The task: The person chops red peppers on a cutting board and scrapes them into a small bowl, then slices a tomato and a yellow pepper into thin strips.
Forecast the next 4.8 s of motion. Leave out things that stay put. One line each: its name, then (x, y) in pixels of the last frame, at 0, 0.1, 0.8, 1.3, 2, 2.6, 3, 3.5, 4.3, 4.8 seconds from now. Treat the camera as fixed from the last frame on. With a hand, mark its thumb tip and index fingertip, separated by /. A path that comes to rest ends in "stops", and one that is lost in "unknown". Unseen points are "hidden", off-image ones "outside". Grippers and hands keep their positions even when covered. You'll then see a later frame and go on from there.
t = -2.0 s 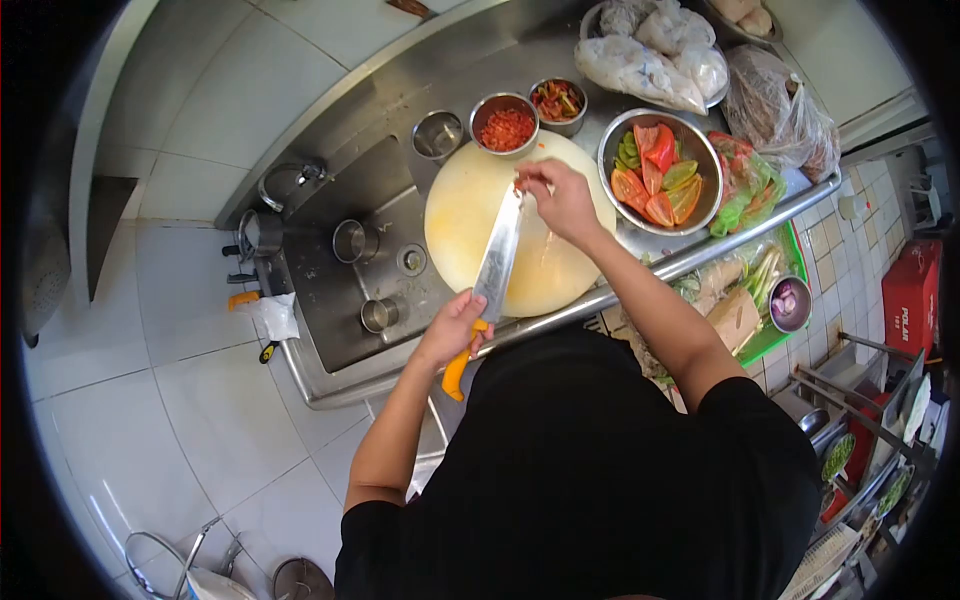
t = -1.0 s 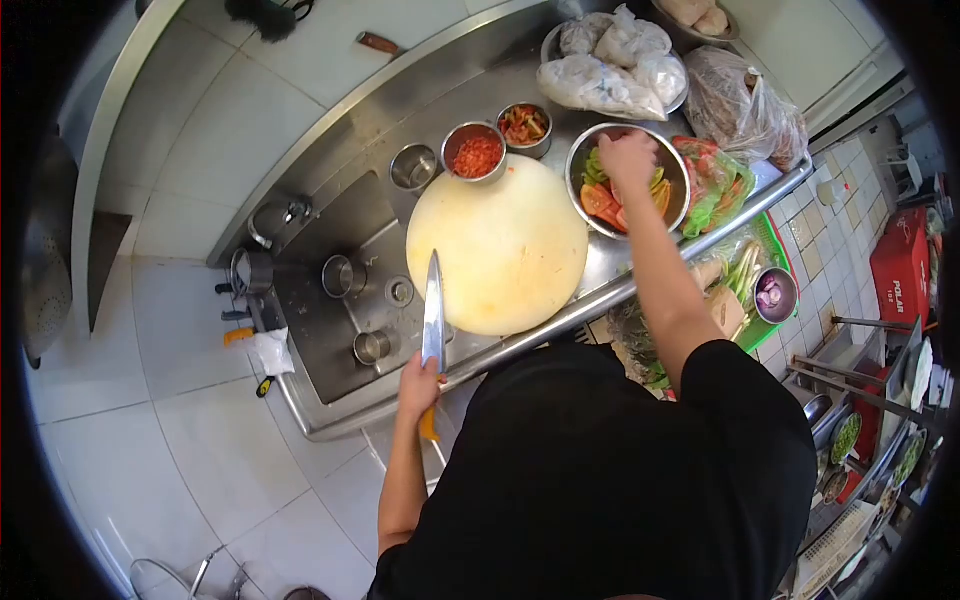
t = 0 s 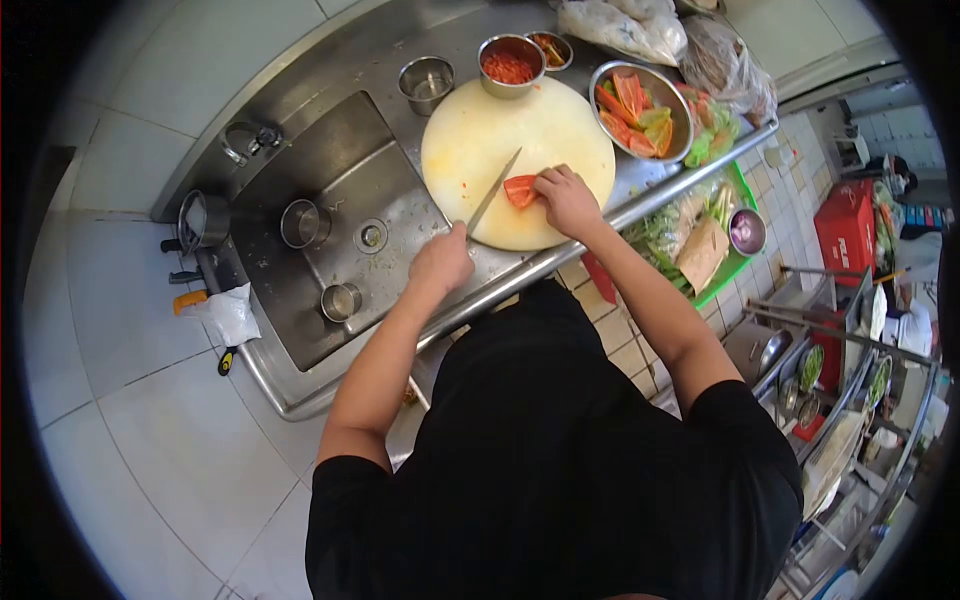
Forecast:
knife with yellow handle: (483, 207) (482, 204) (495, 234) (530, 196) (514, 222) (521, 220) (529, 210) (530, 215) (534, 210) (527, 220)
red pepper wedge: (523, 190) (521, 196) (526, 223) (531, 219) (532, 221) (536, 223) stops
left hand: (459, 255)/(458, 240) (456, 249)/(456, 233) (468, 270)/(463, 260) (489, 251)/(485, 237) (492, 262)/(485, 248) (499, 262)/(488, 253) (509, 255)/(498, 248) (512, 259)/(501, 253) (510, 250)/(500, 241) (508, 266)/(496, 259)
right hand: (547, 202)/(537, 191) (549, 201)/(538, 194) (542, 218)/(534, 214) (545, 216)/(536, 212) (546, 219)/(540, 215) (549, 222)/(538, 214) (555, 224)/(540, 214) stops

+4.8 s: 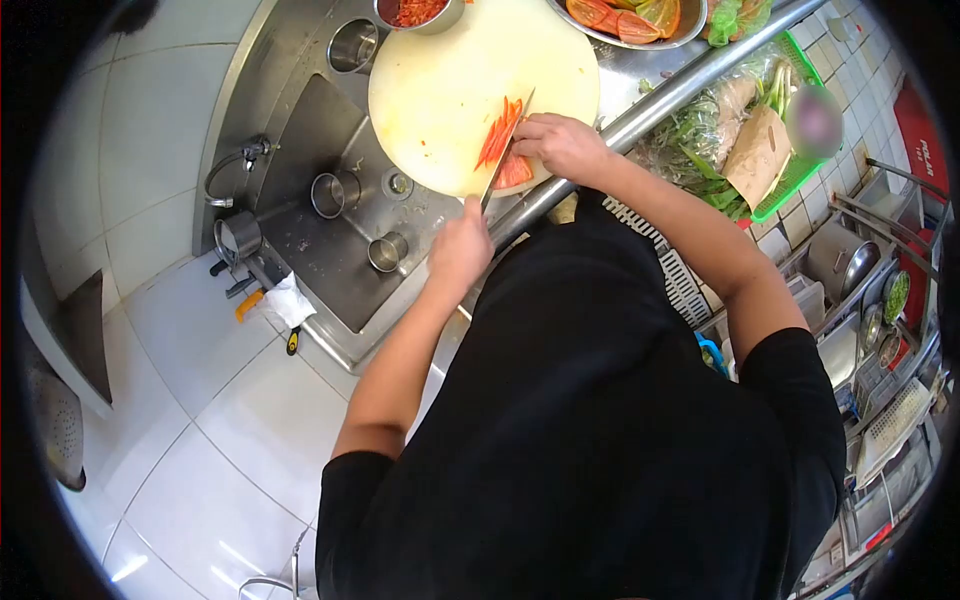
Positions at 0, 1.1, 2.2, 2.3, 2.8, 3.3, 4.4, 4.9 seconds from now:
knife with yellow handle: (501, 162) (505, 155) (508, 164) (514, 163) (513, 165) (518, 152) (526, 151) (530, 124)
red pepper wedge: (511, 165) (522, 167) (518, 166) (521, 165) (526, 167) (528, 163) (531, 151) (492, 138)
left hand: (488, 220)/(475, 214) (490, 211)/(478, 202) (493, 221)/(483, 217) (496, 223)/(485, 218) (499, 223)/(486, 217) (498, 214)/(488, 204) (512, 209)/(497, 199) (515, 177)/(502, 171)
right hand: (542, 153)/(522, 150) (539, 152)/(532, 152) (531, 168)/(534, 158) (532, 168)/(534, 159) (548, 167)/(539, 161) (549, 163)/(538, 158) (545, 168)/(543, 160) (550, 148)/(542, 146)

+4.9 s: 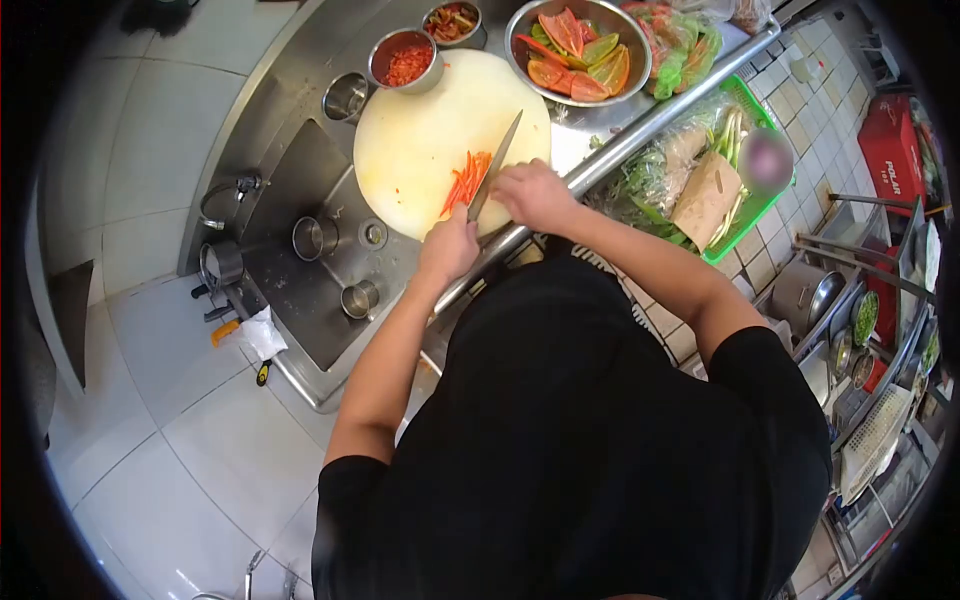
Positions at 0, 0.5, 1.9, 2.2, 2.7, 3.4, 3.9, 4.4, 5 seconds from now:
knife with yellow handle: (490, 177) (494, 196) (463, 203) (467, 205) (465, 210) (477, 183) (480, 183) (477, 199) (481, 188)
orange-red pepper piece: (588, 88) (587, 76) (471, 209) (474, 211) (473, 213) (474, 209) stops
left hand: (474, 225)/(463, 219) (480, 237)/(470, 232) (446, 265)/(441, 251) (451, 265)/(443, 253) (453, 259)/(444, 247) (460, 242)/(453, 228) (465, 236)/(456, 229) (466, 256)/(455, 250) (474, 241)/(461, 234)
right hand: (505, 198)/(499, 196) (588, 65)/(595, 67) (491, 215)/(482, 210) (489, 217)/(483, 214) (493, 214)/(483, 211) (496, 215)/(489, 212) (493, 213)/(486, 210) (501, 208)/(491, 207) (500, 204)/(494, 205)

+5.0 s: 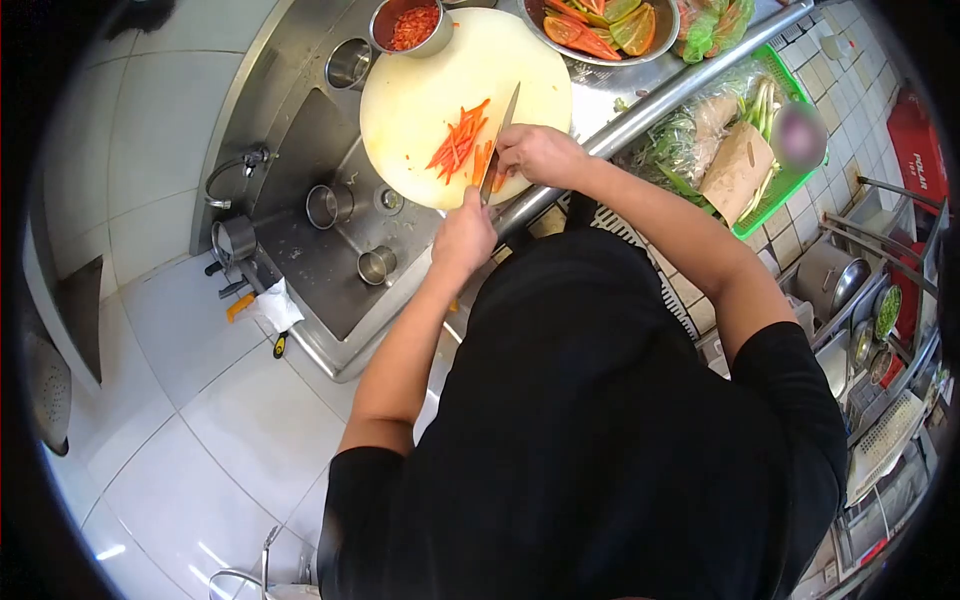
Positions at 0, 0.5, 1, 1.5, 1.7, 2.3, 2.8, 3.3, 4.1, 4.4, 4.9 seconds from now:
knife with yellow handle: (497, 153) (489, 184) (505, 156) (499, 169) (511, 150) (509, 149) (481, 128) (511, 157) (411, 139) (459, 167) (480, 163)
red pepper piece: hidden hidden hidden hidden hidden outside outside outside (483, 168) (477, 178) (480, 186)
left hand: (489, 210)/(475, 202) (476, 238)/(464, 228) (491, 215)/(480, 209) (490, 225)/(476, 217) (500, 205)/(487, 200) (499, 204)/(486, 197) (472, 185)/(460, 183) (489, 207)/(481, 204) (413, 195)/(409, 188) (446, 214)/(442, 201) (456, 225)/(455, 209)
right hand: (517, 170)/(511, 171) (525, 161)/(518, 162) (526, 168)/(520, 170) (527, 170)/(524, 165) (524, 173)/(524, 166) (521, 171)/(518, 164) (539, 18)/(554, 13) outside (519, 170)/(501, 155) (507, 186)/(498, 164) (514, 176)/(501, 172)

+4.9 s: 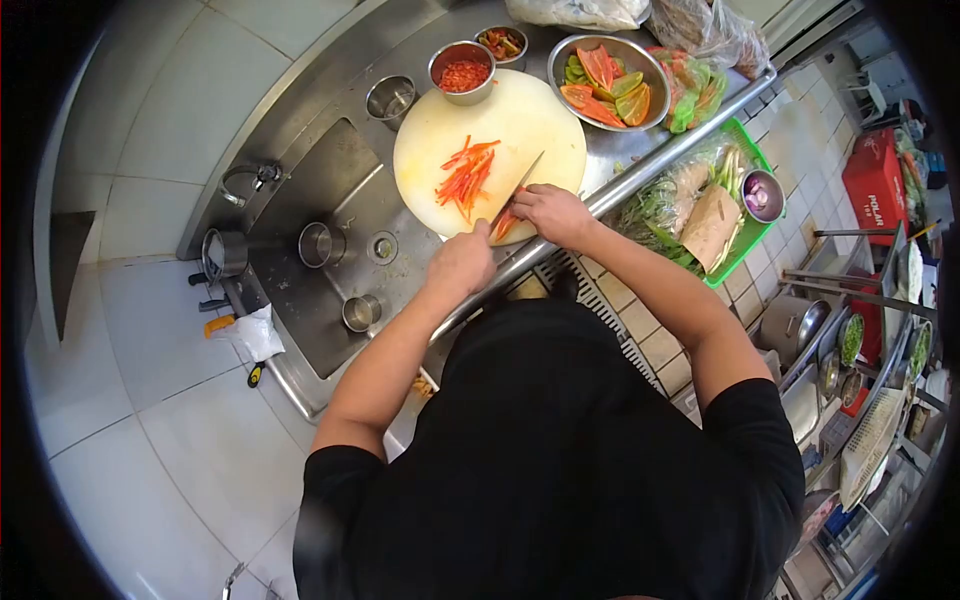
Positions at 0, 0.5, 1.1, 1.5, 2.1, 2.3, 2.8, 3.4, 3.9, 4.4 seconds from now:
knife with yellow handle: (510, 199) (501, 221) (498, 231) (512, 207) (515, 204) (507, 221) (519, 197) stops
left hand: (482, 253)/(480, 240) (473, 276)/(470, 263) (484, 271)/(477, 262) (496, 255)/(485, 249) (499, 255)/(490, 245) (492, 264)/(482, 255) (502, 240)/(491, 233) (503, 252)/(492, 242) stops

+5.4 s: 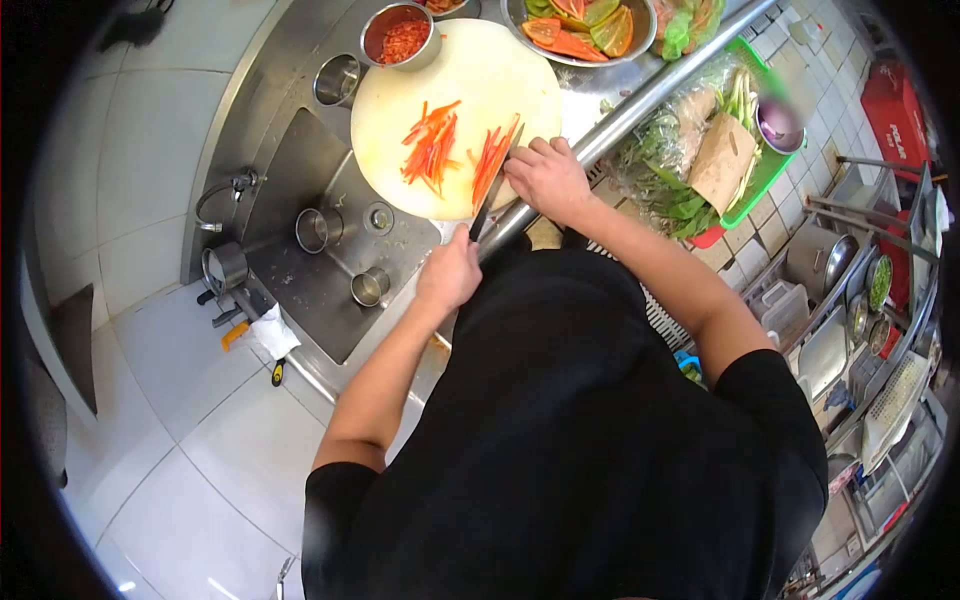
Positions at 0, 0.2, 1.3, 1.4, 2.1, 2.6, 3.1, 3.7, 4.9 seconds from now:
knife with yellow handle: (490, 195) (500, 163) (498, 188) (494, 183) (460, 170) (460, 155) (461, 153) (469, 168) (484, 150)
long red pepper piece: (570, 45) (570, 45) (549, 33) (547, 32) (552, 57) (560, 67) (509, 144) (485, 169) (492, 167)
left hand: (478, 247)/(468, 238) (486, 217)/(475, 210) (483, 240)/(475, 228) (475, 231)/(469, 223) (453, 219)/(444, 206) (457, 206)/(447, 197) (455, 202)/(446, 199) (448, 232)/(444, 217) (473, 217)/(462, 207)
right hand: (515, 179)/(517, 173) (511, 180)/(512, 173) (509, 26)/(506, 13) (561, 35)/(574, 32) (556, 90)/(553, 70) (549, 85)/(568, 65) (523, 155)/(522, 123) (502, 186)/(491, 176) (508, 178)/(496, 174)

